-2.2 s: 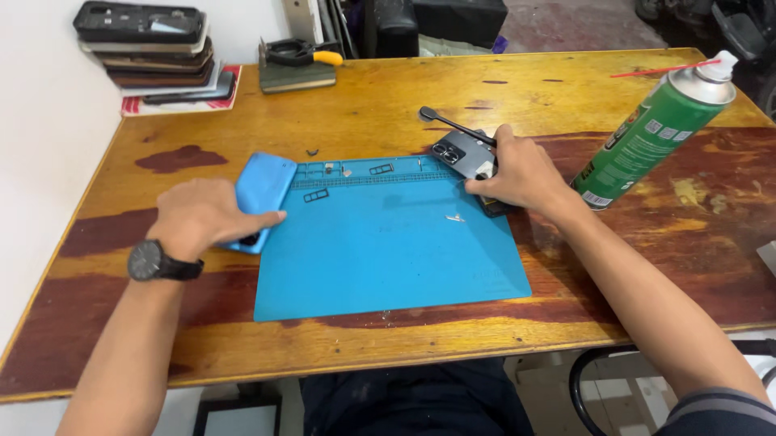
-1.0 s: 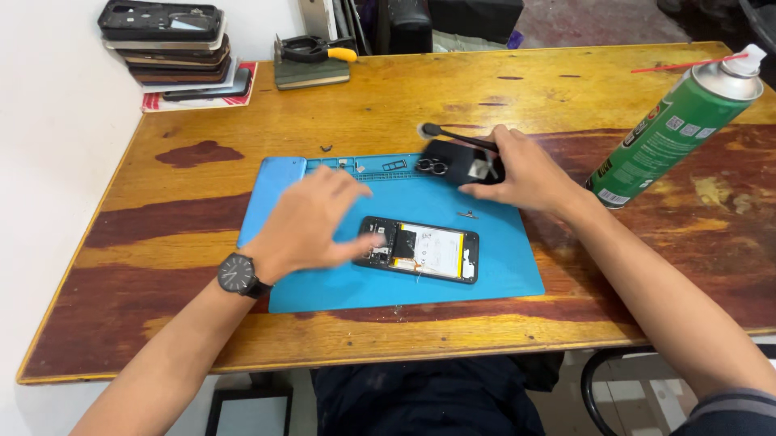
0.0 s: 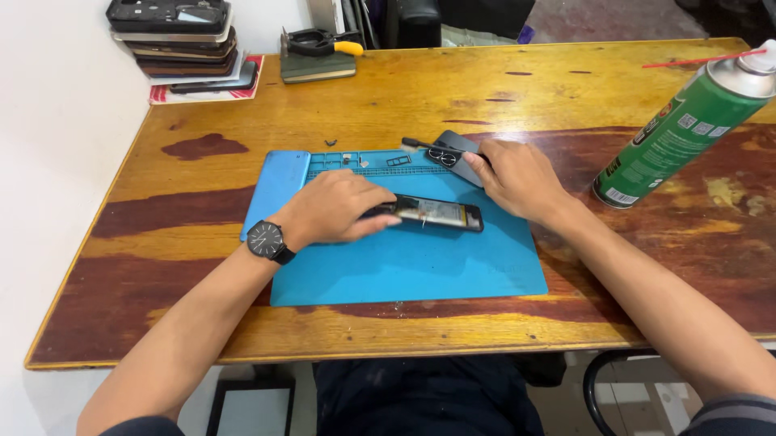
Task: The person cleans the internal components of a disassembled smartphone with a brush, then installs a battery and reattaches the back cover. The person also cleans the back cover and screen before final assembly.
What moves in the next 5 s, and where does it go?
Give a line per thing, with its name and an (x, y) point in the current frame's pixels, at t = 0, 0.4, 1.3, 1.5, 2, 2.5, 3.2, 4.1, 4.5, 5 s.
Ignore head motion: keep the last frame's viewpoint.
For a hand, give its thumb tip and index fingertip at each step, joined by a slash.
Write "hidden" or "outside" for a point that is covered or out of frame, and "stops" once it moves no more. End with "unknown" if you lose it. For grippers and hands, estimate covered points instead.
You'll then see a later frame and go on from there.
opened black smartphone with exposed battery: (424, 213) (416, 189) (407, 223) (406, 224) (408, 223) (404, 228) (406, 233) (415, 234) stops
black cleaning brush: (444, 149) (433, 171) (440, 187) stops
left hand: (393, 222)/(388, 200) (385, 195)/(374, 179) (371, 254)/(375, 207) (369, 252)/(378, 183) (372, 254)/(371, 191) (397, 225)/(381, 195) (381, 230)/(395, 187) (378, 217)/(397, 189) (378, 214)/(381, 207) (397, 229)/(378, 210)
right hand: (467, 157)/(485, 162) (472, 189)/(456, 168) (459, 197)/(458, 183) (459, 197)/(459, 183) (456, 184)/(460, 177) (429, 225)/(446, 199) (431, 235)/(453, 207) (442, 206)/(450, 203) (449, 189)/(453, 211) (451, 187)/(453, 211)

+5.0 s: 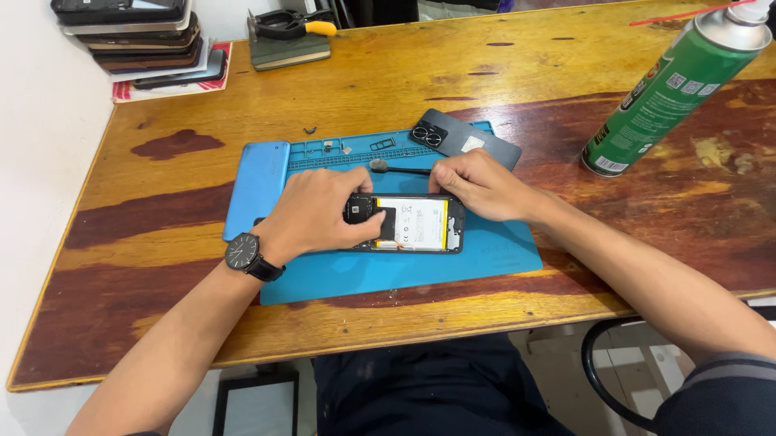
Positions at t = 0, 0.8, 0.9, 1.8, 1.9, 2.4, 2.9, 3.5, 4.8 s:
left hand: (380, 218)/(359, 200) (388, 243)/(365, 198) (388, 243)/(364, 201) (388, 240)/(365, 202) (388, 239)/(365, 202) (378, 239)/(363, 206) (362, 236)/(359, 207) (371, 211)/(365, 191) (374, 210)/(366, 168)
right hand: (433, 169)/(438, 193) (451, 161)/(431, 203) (447, 162)/(428, 199) (435, 167)/(427, 199) (435, 166)/(427, 199) (433, 166)/(427, 198) (431, 168)/(427, 197) (443, 229)/(422, 205) (447, 265)/(420, 223)

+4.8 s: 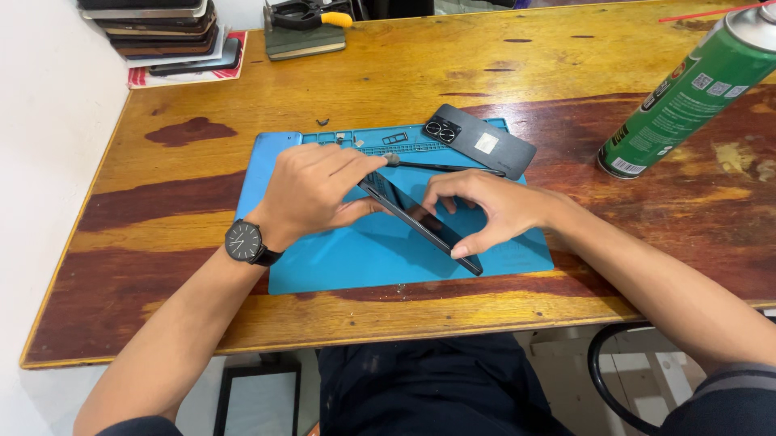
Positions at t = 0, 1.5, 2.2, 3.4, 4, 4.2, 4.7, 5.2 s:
opened black smartphone with exposed battery: (420, 222) (405, 182) (405, 188) (410, 185) (409, 187) stops
black cleaning brush: (443, 167) hidden hidden (483, 160) (469, 178) (464, 185) (460, 195) (457, 191)
left hand: (386, 205)/(380, 163) (390, 201)/(363, 150) (368, 227)/(363, 158) stops
right hand: (457, 263)/(431, 220) (431, 223)/(420, 149) (431, 226)/(422, 157) (468, 176)/(473, 162) unknown

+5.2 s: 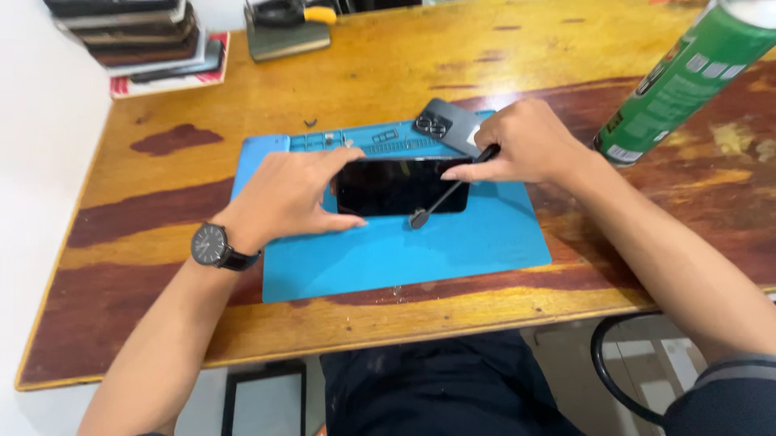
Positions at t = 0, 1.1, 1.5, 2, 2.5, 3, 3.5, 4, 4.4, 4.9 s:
black cleaning brush: (455, 187) (420, 187) (450, 141) (439, 165) (466, 148) (474, 142) (475, 138) (472, 157) (458, 176) (453, 147)
left hand: (360, 222)/(357, 154) (356, 225)/(355, 163) (360, 227)/(353, 169) (369, 204)/(351, 184) (369, 207)/(349, 186) (369, 208)/(344, 189) (368, 200)/(356, 176) (359, 176)/(359, 165) (355, 171)/(357, 166) (349, 171)/(343, 174)
right hand: (459, 177)/(498, 152) (420, 174)/(470, 170) (450, 132)/(496, 140) (447, 143)/(483, 152) (464, 135)/(501, 139) (473, 128)/(511, 130) (470, 128)/(517, 137) (470, 146)/(523, 142) (470, 154)/(512, 145) (459, 136)/(499, 141)

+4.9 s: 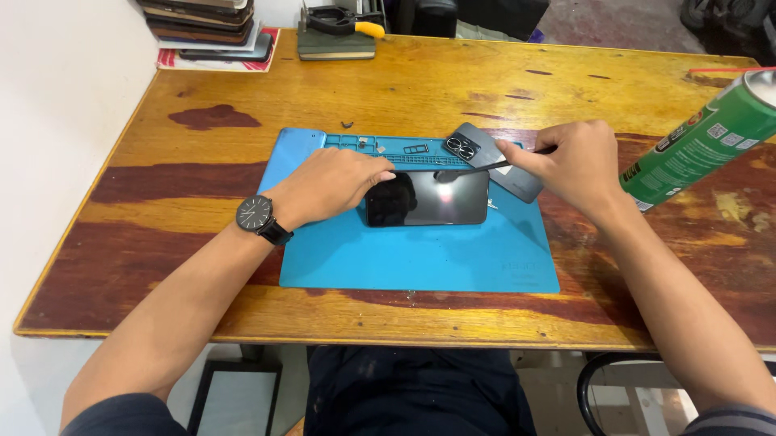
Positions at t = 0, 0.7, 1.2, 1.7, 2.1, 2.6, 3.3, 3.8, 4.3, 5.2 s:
opened black smartphone with exposed battery: (427, 197) (427, 197) (431, 199) (429, 191) (431, 229) (425, 233) (422, 224) stops
black cleaning brush: (487, 166) (480, 179) (481, 189) (524, 159) (507, 166) (498, 175) (492, 178) stops
small silver metal bracket: (492, 206) (492, 206) (492, 206) (492, 206) (492, 206) (492, 206) (491, 201) (488, 199) (493, 196) (469, 199)
left hand: (388, 175)/(380, 178) (388, 177)/(390, 170) (388, 177)/(392, 172) (389, 179)/(391, 166) (390, 252)/(388, 215) (390, 259)/(397, 201) (390, 255)/(387, 201) (390, 255)/(387, 200) (391, 255)/(390, 199) (391, 256)/(391, 192)
right hand: (495, 156)/(533, 165) (470, 170)/(506, 177) (471, 179)/(508, 185) (525, 136)/(558, 160) (507, 161)/(536, 174) (493, 182)/(515, 169) (499, 209)/(495, 198) (502, 209)/(498, 200) (497, 205)/(495, 191) (478, 204)/(478, 197)

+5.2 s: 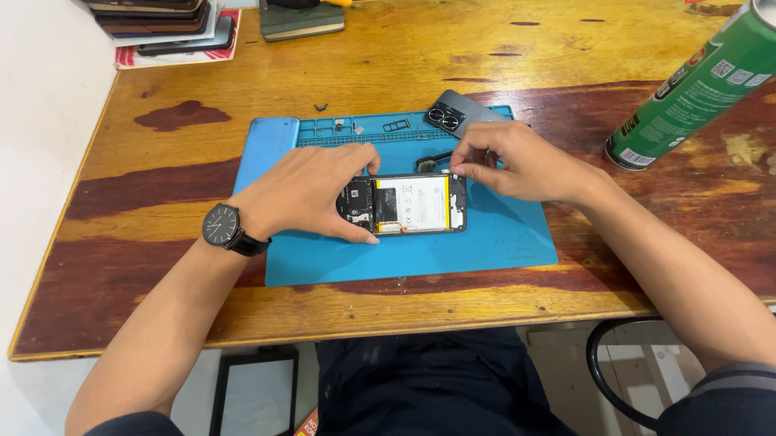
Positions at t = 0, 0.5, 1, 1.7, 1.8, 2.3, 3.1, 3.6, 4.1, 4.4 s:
opened black smartphone with exposed battery: (403, 205) (402, 205) (401, 205) (401, 205) (401, 205) (399, 206) (399, 206) (406, 197) (394, 166) (395, 169)
black cleaning brush: (445, 156) (445, 156) (445, 156) (445, 156) (445, 156) (445, 156) (470, 156) (486, 154) stops
small silver metal bracket: (450, 172) (448, 174) (452, 184) (448, 188) (449, 189) (447, 181) (444, 168) (444, 168) hidden hidden
left hand: (371, 243)/(363, 175) (371, 244)/(361, 177) (370, 241)/(362, 178) (377, 247)/(379, 190) (376, 246)/(372, 191) (361, 242)/(366, 178) (353, 240)/(370, 175) (378, 202)/(375, 155) (370, 146)/(352, 101) (374, 149)/(352, 100)
right hand: (459, 176)/(458, 168) (459, 178)/(456, 171) (462, 175)/(457, 169) (462, 194)/(462, 181) (462, 196)/(461, 181) (478, 167)/(471, 148) (463, 172)/(463, 155) (454, 213)/(446, 198) (429, 227)/(412, 177) (429, 235)/(411, 178)

